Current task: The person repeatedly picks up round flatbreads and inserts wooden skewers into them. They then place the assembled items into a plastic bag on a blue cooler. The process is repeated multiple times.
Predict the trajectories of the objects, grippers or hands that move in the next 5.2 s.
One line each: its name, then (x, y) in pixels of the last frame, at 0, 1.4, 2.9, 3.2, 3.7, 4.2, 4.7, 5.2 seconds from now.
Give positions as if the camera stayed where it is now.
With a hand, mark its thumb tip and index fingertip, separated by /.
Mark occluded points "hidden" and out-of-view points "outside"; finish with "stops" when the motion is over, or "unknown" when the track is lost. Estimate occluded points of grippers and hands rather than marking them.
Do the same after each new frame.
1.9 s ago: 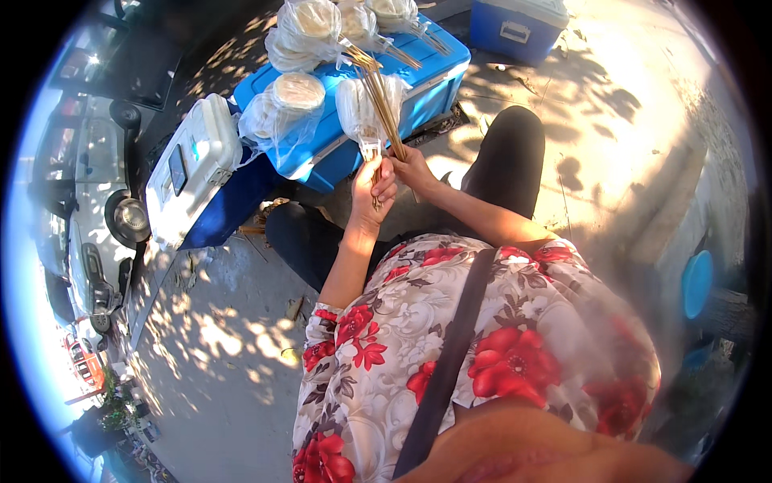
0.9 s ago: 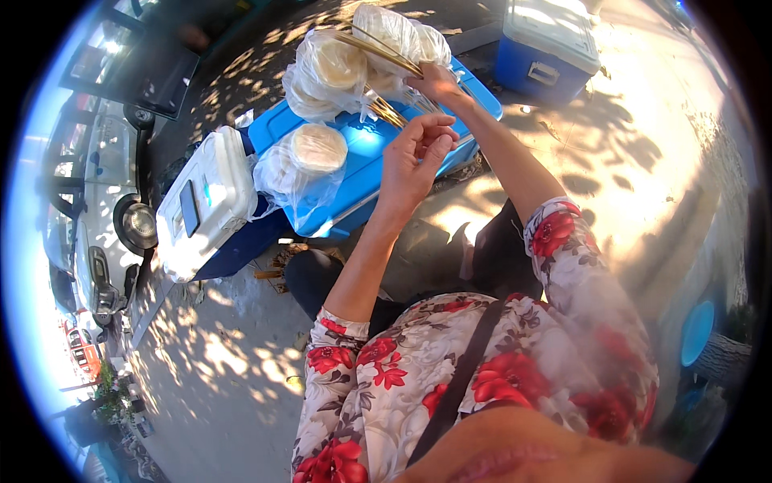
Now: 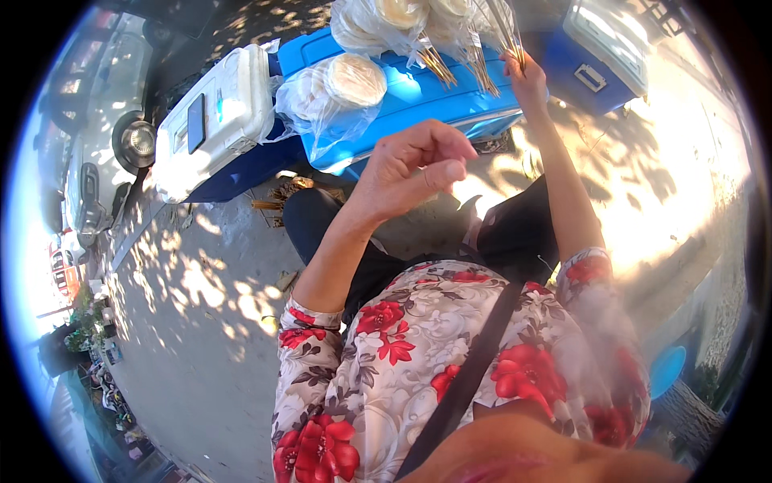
bunch of wooden skewers: (507, 30) (430, 165) (363, 48) (374, 49) (410, 56) (469, 144) (459, 148) (440, 142)
clear plastic flatbread bag: (321, 101) (314, 82) (321, 79) (299, 92) stops
round flatbread: (356, 80) (356, 80) (369, 77) (357, 77) (345, 83) (349, 80) (341, 86) (371, 101)
left hand: (436, 162)/(446, 151) (346, 73)/(346, 44) (354, 83)/(341, 72) (336, 85)/(331, 77) (319, 98)/(327, 83) (335, 83)/(328, 74) (325, 85)/(318, 74) (361, 100)/(340, 82)
right hand: (505, 54)/(503, 58) (430, 178)/(418, 183) (382, 68)/(390, 63) (393, 66)/(398, 62) (420, 91)/(419, 85) (462, 191)/(451, 169) (458, 195)/(451, 176) (443, 179)/(437, 163)

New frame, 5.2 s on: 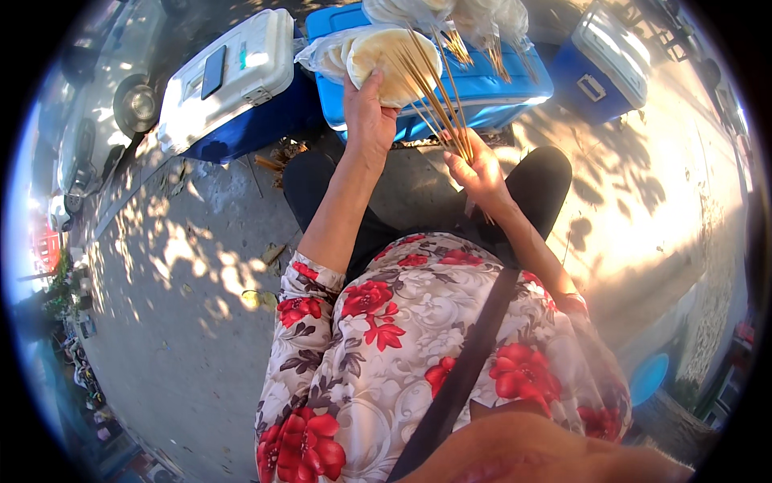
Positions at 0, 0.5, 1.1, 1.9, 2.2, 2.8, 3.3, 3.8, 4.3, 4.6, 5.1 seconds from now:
bunch of wooden skewers: (450, 121) (444, 97) (478, 132) (473, 130) (470, 124) (449, 112) (487, 111) (516, 124) (460, 92) (445, 93) (435, 139)
round flatbread: (393, 66) (413, 78) (367, 69) (374, 71) (392, 80) (410, 103) (430, 96) (454, 83) (392, 58) (405, 54) (402, 54)
round flatbread: (397, 45) (397, 45) (397, 45) (397, 45) (397, 45) (397, 45) (397, 45) (395, 37) (317, 84) (346, 93) (306, 77)
left hand: (379, 70)/(359, 53) (399, 82)/(383, 62) (349, 65)/(338, 53) (359, 66)/(341, 51) (382, 76)/(362, 56) (400, 97)/(384, 80) (362, 69)/(347, 62) (378, 60)/(362, 59) (280, 115)/(283, 111) (312, 119)/(320, 113) (319, 89)/(318, 81)
right hand: (449, 157)/(444, 141) (438, 136)/(436, 125) (475, 173)/(462, 155) (483, 178)/(468, 157) (469, 165)/(455, 142) (453, 149)/(445, 144) (487, 158)/(479, 159) (503, 155)/(493, 155) (451, 111)/(441, 114) (449, 110)/(443, 113) (452, 168)/(438, 165)

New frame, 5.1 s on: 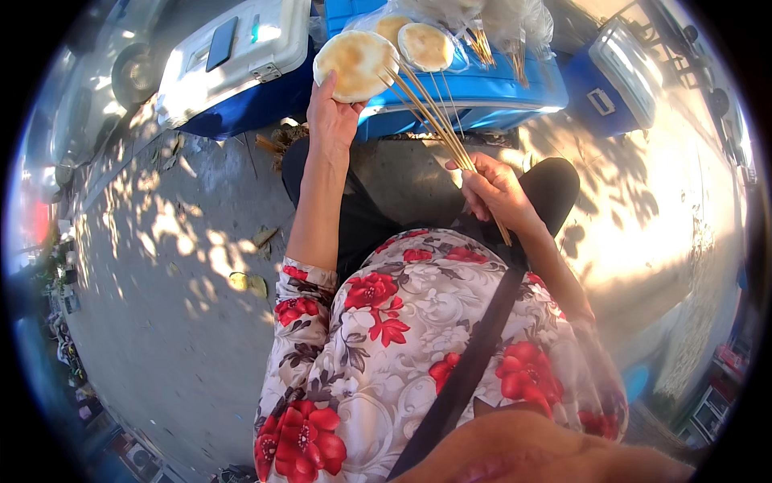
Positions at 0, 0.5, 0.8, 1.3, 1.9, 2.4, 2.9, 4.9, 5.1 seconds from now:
bunch of wooden skewers: (450, 139) (457, 145) (457, 141) (449, 130) (448, 120) (467, 136) (483, 144) (475, 89) (448, 76)
round flatbread: (356, 66) (357, 65) (373, 69) (399, 84) (426, 98) (367, 77) (365, 74) (446, 45) (445, 49)
left hand: (332, 73)/(331, 64) (334, 71)/(333, 60) (354, 75)/(350, 62) (370, 75)/(377, 69) (395, 85)/(399, 78) (352, 69)/(344, 60) (350, 67)/(341, 57) (391, 36)/(392, 26) (374, 44)/(371, 29)
right hand: (466, 171)/(450, 165) (463, 182)/(462, 173) (459, 174)/(455, 161) (458, 173)/(449, 154) (452, 154)/(444, 142) (477, 171)/(470, 170) (478, 176)/(481, 174) (467, 109)/(462, 112) (451, 100)/(457, 104)

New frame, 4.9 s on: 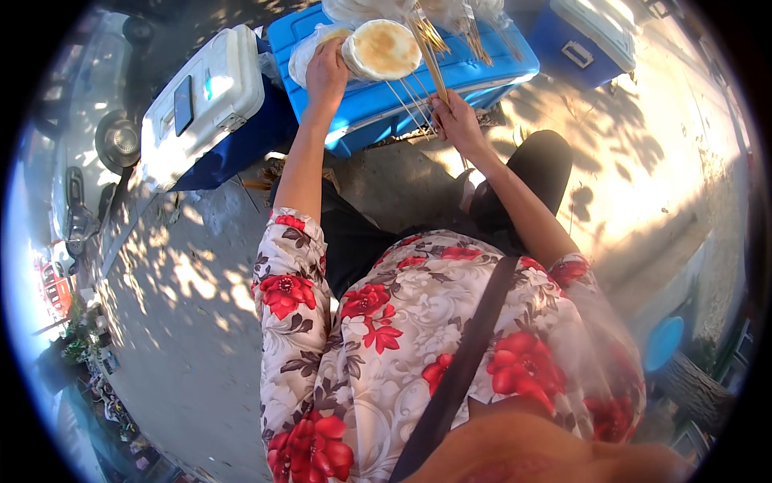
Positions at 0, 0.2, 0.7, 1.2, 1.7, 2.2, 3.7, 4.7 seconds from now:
bunch of wooden skewers: (437, 80) (409, 73) (407, 75) (423, 98) (425, 132) (423, 131) (408, 107) (426, 120)
round flatbread: (337, 46) (336, 53) (338, 59) (297, 59) (308, 64) (309, 69) (359, 86) (355, 87)
left hand: (339, 52)/(338, 41) (327, 63)/(320, 49) (334, 52)/(314, 49) (275, 73)/(280, 65) (297, 77)/(288, 69) (301, 82)/(287, 73) (326, 85)/(327, 75) (342, 86)/(325, 73)
right hand: (434, 103)/(431, 106) (418, 96)/(425, 99) (416, 102)/(429, 101) (427, 118)/(413, 118) (427, 166)/(417, 151) (426, 167)/(419, 154) (417, 139)/(410, 137) (435, 152)/(424, 135)

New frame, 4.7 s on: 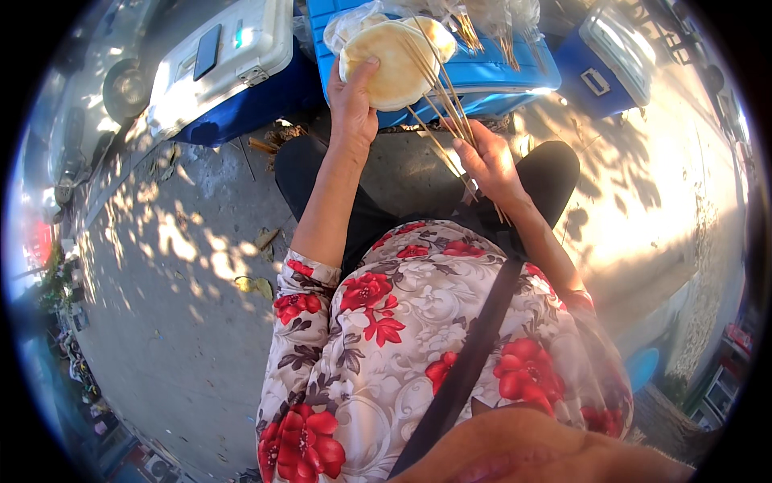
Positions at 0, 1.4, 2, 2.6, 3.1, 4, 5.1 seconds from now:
bunch of wooden skewers: (454, 111) (448, 60) (440, 61) (460, 118) (455, 123) (445, 112) (467, 135)
round flatbread: (388, 65) (428, 44) stops
round flatbread: (374, 22) (369, 38) (338, 23) (352, 32) (353, 38) (397, 66) (345, 57)
left hand: (377, 60)/(360, 46) (372, 42)/(352, 17) (322, 17)/(312, 15) (333, 36)/(323, 25) (336, 42)/(326, 30) (362, 55)/(366, 48) (325, 54)/(321, 45)
right hand: (457, 143)/(447, 126) (452, 78)/(457, 78) (447, 73)/(451, 73) (462, 158)/(451, 135) (457, 161)/(449, 138) (450, 148)/(443, 131) (474, 176)/(461, 146)

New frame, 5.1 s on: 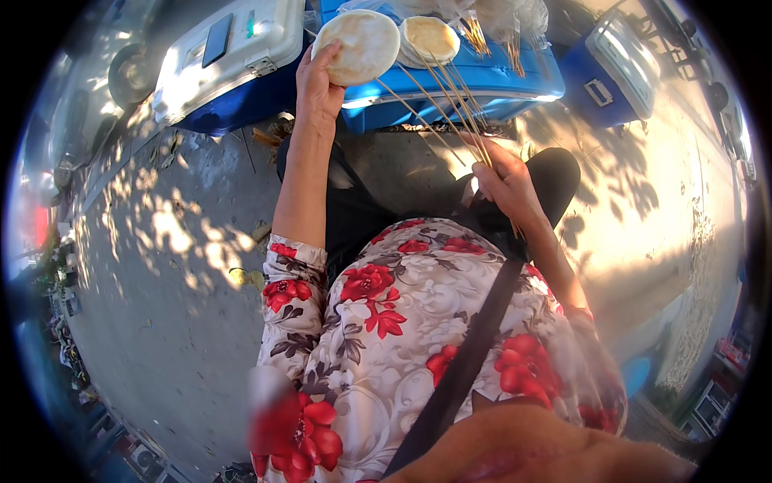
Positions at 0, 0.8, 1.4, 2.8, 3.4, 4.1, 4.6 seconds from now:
bunch of wooden skewers: (470, 127) (462, 118) (457, 112) (436, 90) (441, 92) (439, 94) (455, 98)
clear plastic flatbread bag: (368, 20) (368, 20) (368, 20) (326, 32) (344, 22) (353, 49) hidden
round flatbread: (356, 47) (397, 64) (426, 88) (433, 38) stops
round flatbread: (362, 30) (362, 30) (362, 30) (349, 39) (364, 36) (359, 26) (354, 38)
left hand: (337, 43)/(333, 35) (382, 57)/(370, 43) (418, 81)/(406, 64) (356, 37)/(343, 30) (357, 29)/(357, 24) (337, 26)/(338, 32) (334, 55)/(336, 44)
right hand: (476, 167)/(464, 138) (464, 149)/(456, 123) (455, 133)/(454, 133) (443, 112)/(452, 92) (445, 113)/(449, 90) (439, 105)/(442, 88) (467, 120)/(458, 118)

